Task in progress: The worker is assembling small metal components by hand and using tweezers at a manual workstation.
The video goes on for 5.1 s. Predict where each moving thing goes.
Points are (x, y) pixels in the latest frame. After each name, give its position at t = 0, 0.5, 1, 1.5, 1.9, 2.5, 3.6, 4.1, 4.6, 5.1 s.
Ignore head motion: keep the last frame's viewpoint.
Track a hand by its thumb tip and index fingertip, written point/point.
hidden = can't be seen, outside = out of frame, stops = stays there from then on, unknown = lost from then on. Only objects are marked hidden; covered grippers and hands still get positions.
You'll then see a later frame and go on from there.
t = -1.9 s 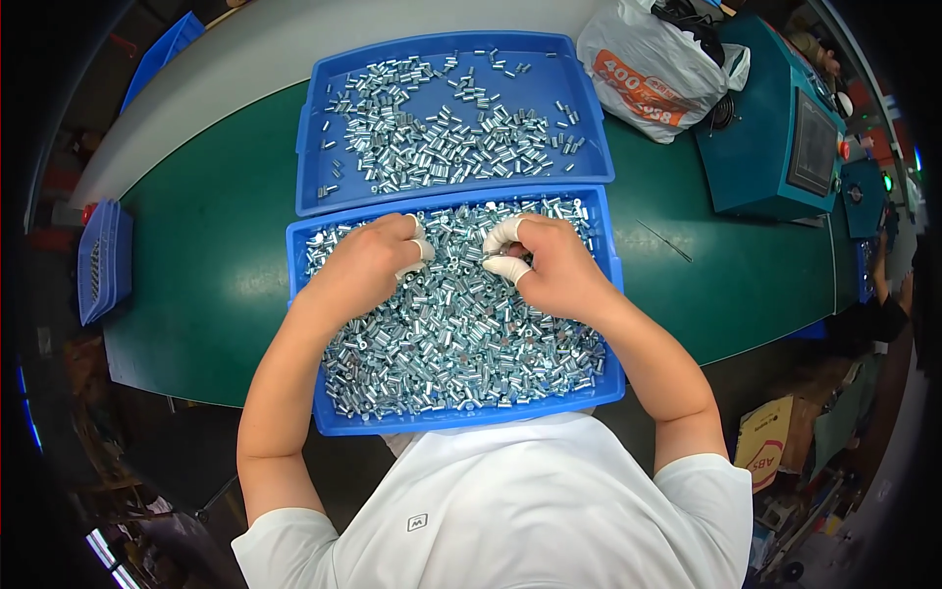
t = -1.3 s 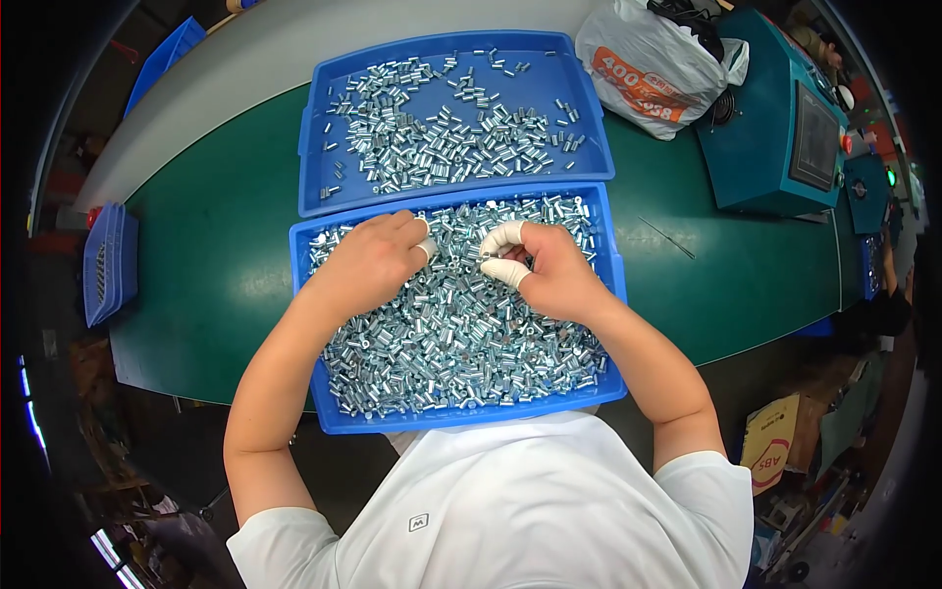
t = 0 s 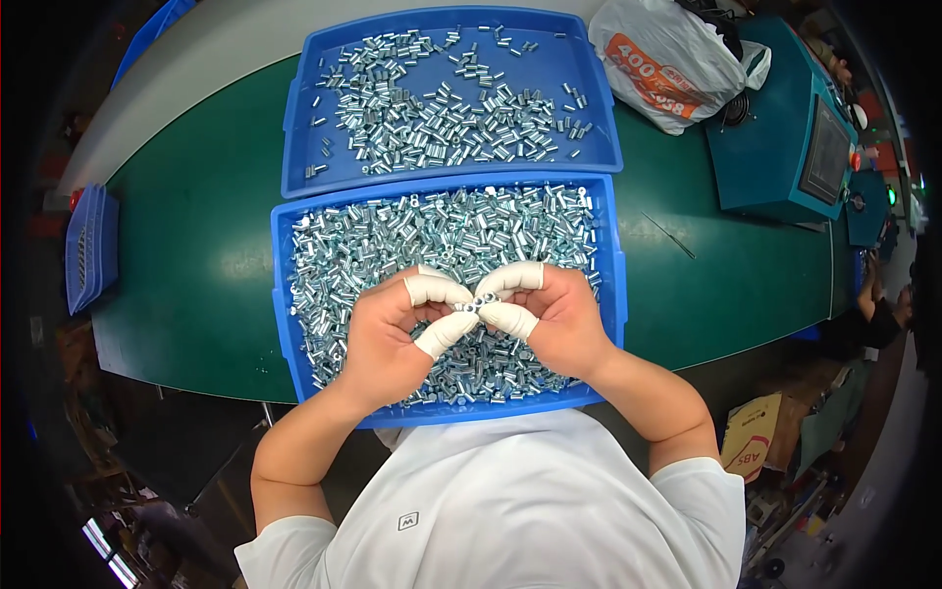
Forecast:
small bunch of silver metal sleeves: (475, 303) (474, 305) (474, 314) (475, 316) (475, 321) (482, 350) (483, 358) stops
left hand: (468, 320)/(471, 301) (467, 319)/(469, 298) (467, 324)/(469, 302) (467, 330)/(467, 307) (466, 335)/(467, 315) (466, 358)/(474, 337) (468, 366)/(471, 340) stops
right hand: (484, 313)/(474, 295) (482, 317)/(474, 300) (484, 326)/(480, 307) (484, 331)/(482, 311) (485, 336)/(483, 316) (489, 358)/(489, 337) (491, 367)/(487, 343) stops

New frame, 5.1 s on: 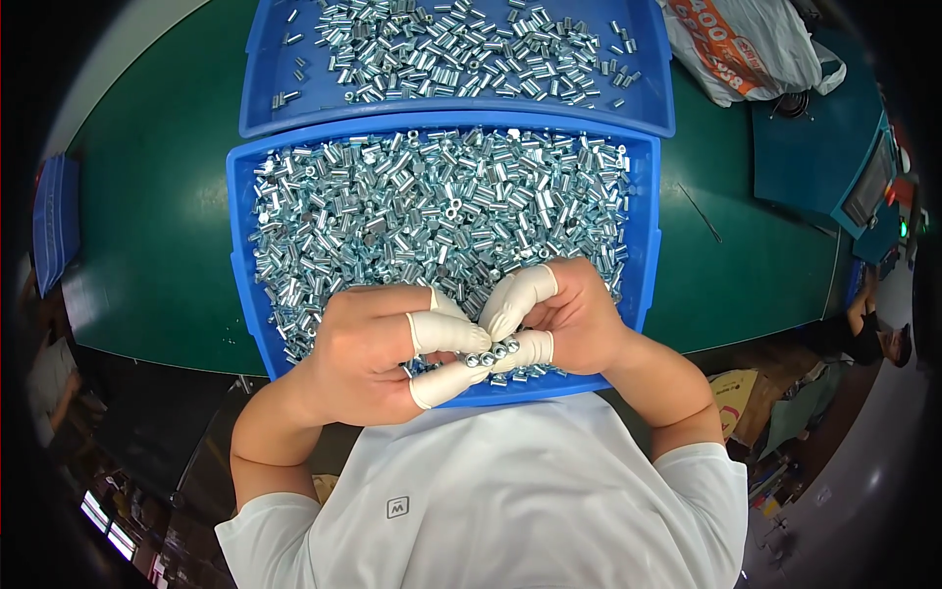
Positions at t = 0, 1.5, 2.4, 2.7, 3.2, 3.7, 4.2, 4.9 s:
left hand: (470, 359)/(480, 340) (427, 244)/(432, 194) (371, 232)/(388, 200) (393, 236)/(407, 212) (327, 245)/(328, 231) (326, 255)/(328, 237) (329, 217)/(330, 197) (348, 239)/(344, 220)
right hand: (498, 362)/(492, 336) (529, 237)/(526, 197) (541, 232)/(514, 215) (526, 231)/(508, 210) (481, 207)/(455, 203) (512, 230)/(478, 221) (466, 247)/(454, 237) (463, 285)/(454, 272)

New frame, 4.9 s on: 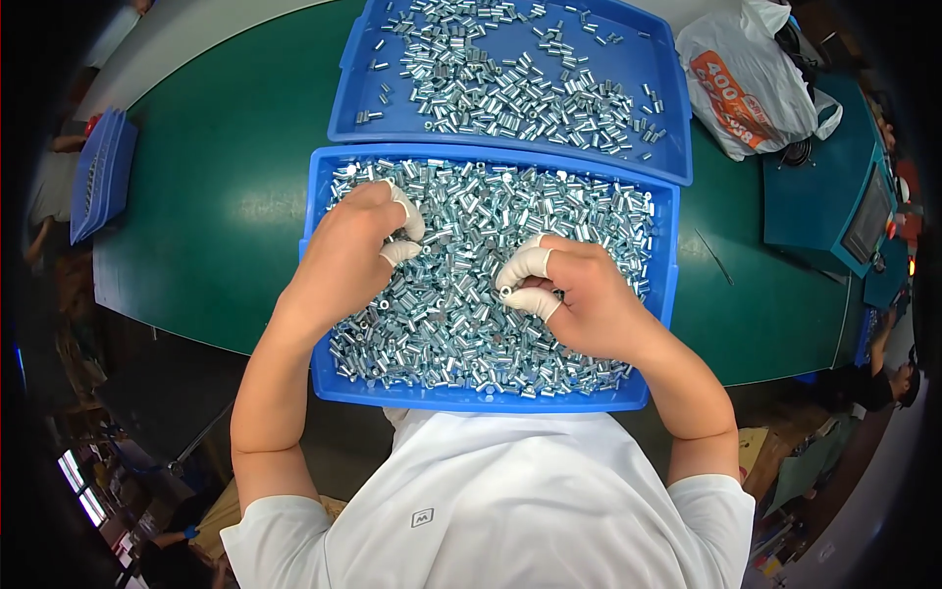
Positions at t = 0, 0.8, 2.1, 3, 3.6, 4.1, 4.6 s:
small bunch of silver metal sleeves: (506, 292) (502, 313) (524, 316) (526, 345) (530, 368) stops
left hand: (410, 248)/(411, 229) (408, 249)/(415, 227) (514, 327)/(517, 304) (514, 356)/(518, 334) (514, 372)/(523, 351) stops
right hand: (510, 296)/(505, 284) (510, 319)/(503, 305) (531, 329)/(531, 307) (528, 353)/(532, 336) (528, 376)/(534, 354) stops

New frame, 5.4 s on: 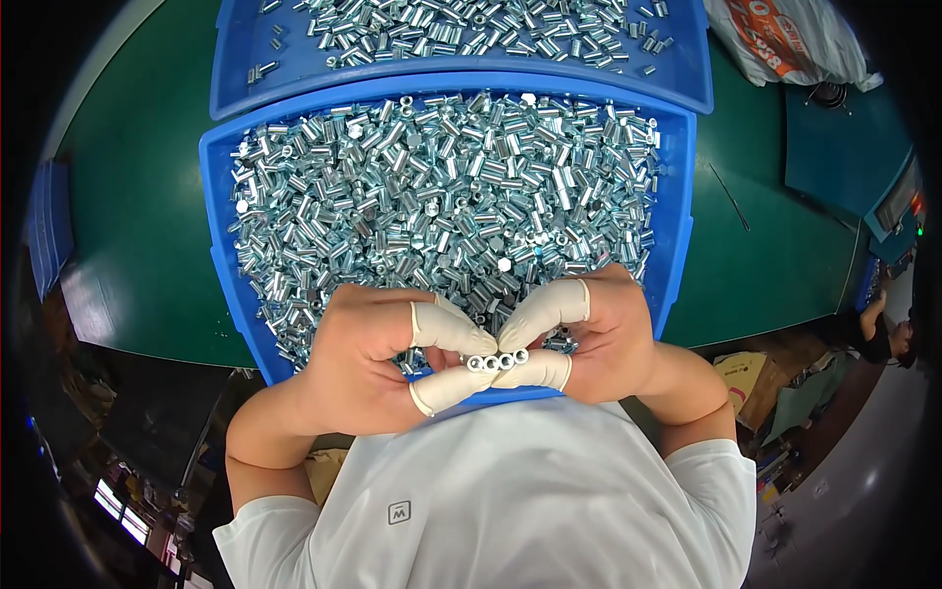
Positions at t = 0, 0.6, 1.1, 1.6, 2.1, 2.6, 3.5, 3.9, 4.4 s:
thin looped metal tweezers: (730, 197) (730, 197) (730, 197) (730, 197) (730, 197) (730, 197) (730, 197) (730, 197) (716, 231)
small bunch of silver metal sleeves: (497, 361) (496, 351) (498, 352) (496, 345) (491, 330) (492, 317) (617, 38) hidden hidden
single silver metal sleeve: hidden hidden hidden hidden hidden hidden (405, 42) (423, 276) (442, 243)
left hand: (479, 377)/(484, 349) (479, 376)/(482, 340) (481, 366)/(487, 339) (482, 368)/(486, 334) (479, 348)/(484, 321) (485, 334)/(487, 302) (400, 60)/(407, 34) (442, 287)/(461, 251) (455, 259)/(466, 225)
right hand: (496, 375)/(505, 345) (498, 370)/(503, 338) (497, 364)/(507, 335) (497, 363)/(505, 331) (491, 350)/(501, 324) (494, 339)/(498, 311) (632, 59)/(635, 39) (730, 206)/(731, 190) (727, 214)/(719, 194)

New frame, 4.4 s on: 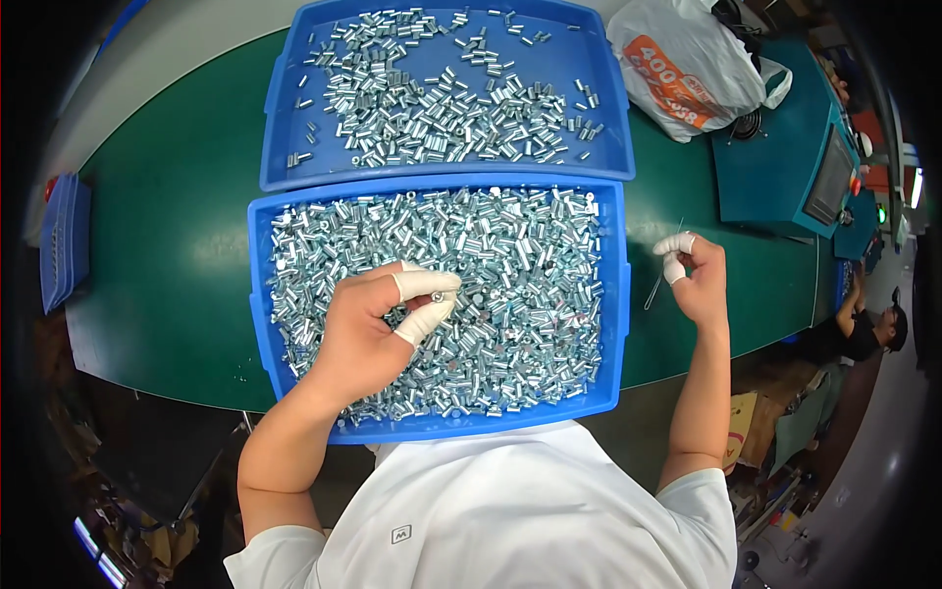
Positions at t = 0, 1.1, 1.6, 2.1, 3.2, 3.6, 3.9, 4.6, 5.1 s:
thin looped metal tweezers: (661, 274) (563, 279) (545, 314) (531, 336) (521, 330) (520, 323) (531, 310) (530, 320) (536, 307)
left hand: (448, 309)/(455, 283) (433, 302)/(438, 281) (440, 309)/(441, 287) (440, 312)/(437, 288) (442, 311)/(435, 290) (446, 318)/(436, 293) stops
right hand: (669, 258)/(659, 243) (500, 296)/(492, 293) (481, 316)/(480, 298) (473, 319)/(474, 311) (468, 316)/(466, 305) (468, 313)/(465, 304) (473, 314)/(472, 307) (472, 318)/(471, 308) (479, 312)/(474, 304)

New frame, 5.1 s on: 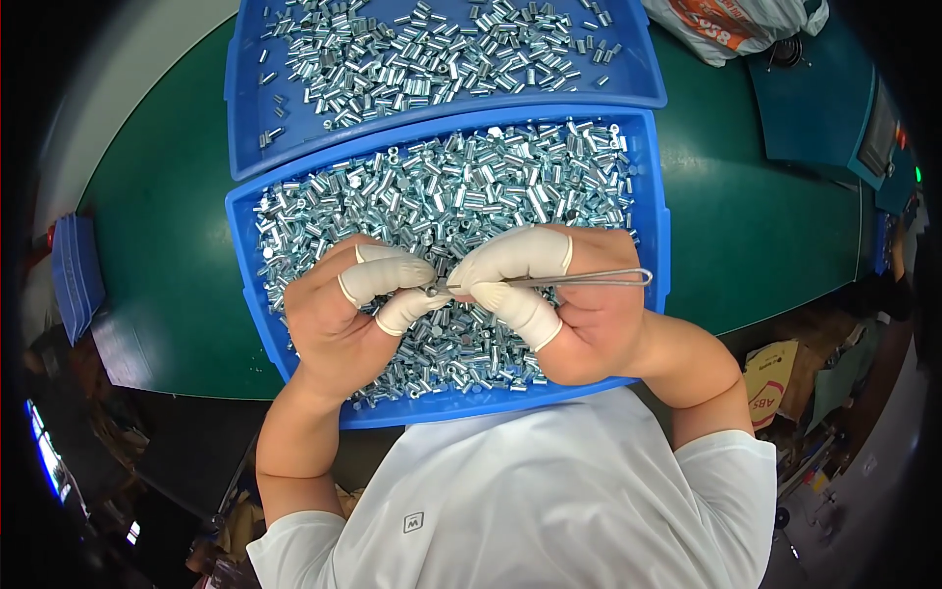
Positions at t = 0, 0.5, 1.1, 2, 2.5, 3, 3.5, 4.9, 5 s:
thin looped metal tweezers: (548, 281) (540, 345) (539, 332) (551, 282) (585, 241) (585, 237) (590, 231) stops
single silver metal sleeve: (431, 290) (429, 286) (431, 288) (449, 282) (242, 323) (257, 362) hidden hidden hidden
left hand: (446, 296)/(425, 272) (446, 300)/(423, 269) (446, 300)/(428, 274) (449, 290)/(441, 268) (245, 341)/(240, 303) (255, 367)/(246, 355) (265, 367)/(258, 363) (250, 350)/(242, 346) (250, 350)/(242, 346)
right hand: (478, 289)/(470, 280) (472, 309)/(465, 299) (469, 302)/(460, 296) (492, 284)/(474, 277) (547, 249)/(529, 239) (556, 246)/(539, 232) (561, 241)/(544, 226) stops

